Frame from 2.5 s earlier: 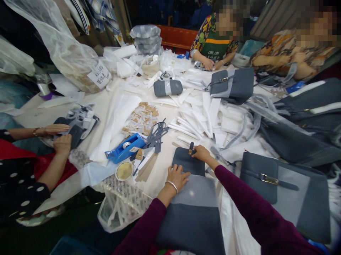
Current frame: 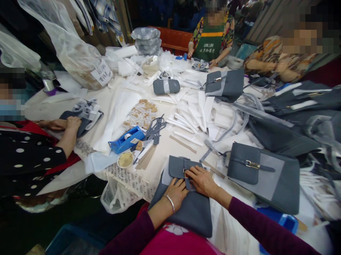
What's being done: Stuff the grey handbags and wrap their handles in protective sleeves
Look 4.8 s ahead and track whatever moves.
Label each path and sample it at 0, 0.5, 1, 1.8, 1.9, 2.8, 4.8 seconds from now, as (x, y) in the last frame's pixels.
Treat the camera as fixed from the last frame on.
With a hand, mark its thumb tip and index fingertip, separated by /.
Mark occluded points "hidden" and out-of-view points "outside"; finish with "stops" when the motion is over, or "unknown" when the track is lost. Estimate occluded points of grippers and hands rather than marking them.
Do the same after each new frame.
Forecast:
grey handbag with buckle flap: (184, 198) (180, 202) (175, 204) (175, 202) (176, 202) (176, 192) (182, 200)
left hand: (187, 195)/(193, 187) (185, 201)/(190, 193) (185, 204)/(192, 194) (185, 203)/(191, 195) (185, 203)/(191, 195) (183, 196)/(182, 197) (112, 142)/(110, 146)
right hand: (192, 180)/(185, 173) (188, 181)/(183, 175) (184, 170)/(188, 172) (184, 180)/(190, 181) (185, 180)/(189, 182) (181, 182)/(180, 181) (179, 185)/(172, 185)

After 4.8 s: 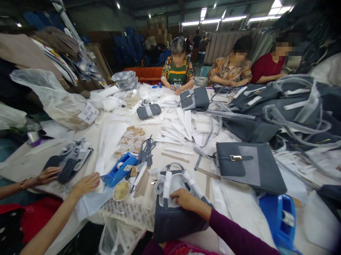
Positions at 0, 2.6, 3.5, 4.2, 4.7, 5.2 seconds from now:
grey handbag with buckle flap: (178, 209) (138, 138) stops
grey handbag with buckle flap: (248, 165) (248, 165) (240, 165) (174, 199) (174, 204) (181, 202)
left hand: (105, 174)/(104, 179) (201, 167)/(203, 166) (212, 156)/(212, 157) (162, 204)/(168, 204) (149, 213)/(146, 208) (159, 212)/(154, 205)
right hand: (177, 199)/(171, 201) (289, 188)/(289, 184) (260, 160)/(255, 155) (185, 226)/(181, 230) (194, 174)/(191, 173) (195, 175)/(193, 174)

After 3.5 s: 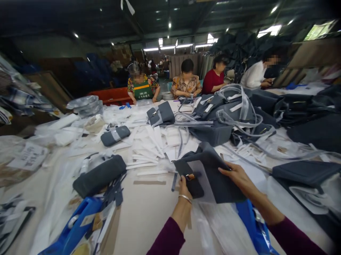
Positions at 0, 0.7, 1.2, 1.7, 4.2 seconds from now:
grey handbag with buckle flap: (209, 177) (148, 250) (152, 254) (160, 248) hidden
left hand: (183, 175)/(185, 175) outside outside outside unknown
right hand: (219, 170)/(216, 165) outside (170, 202)/(167, 201) (171, 202)/(169, 201) (185, 191)/(184, 187)

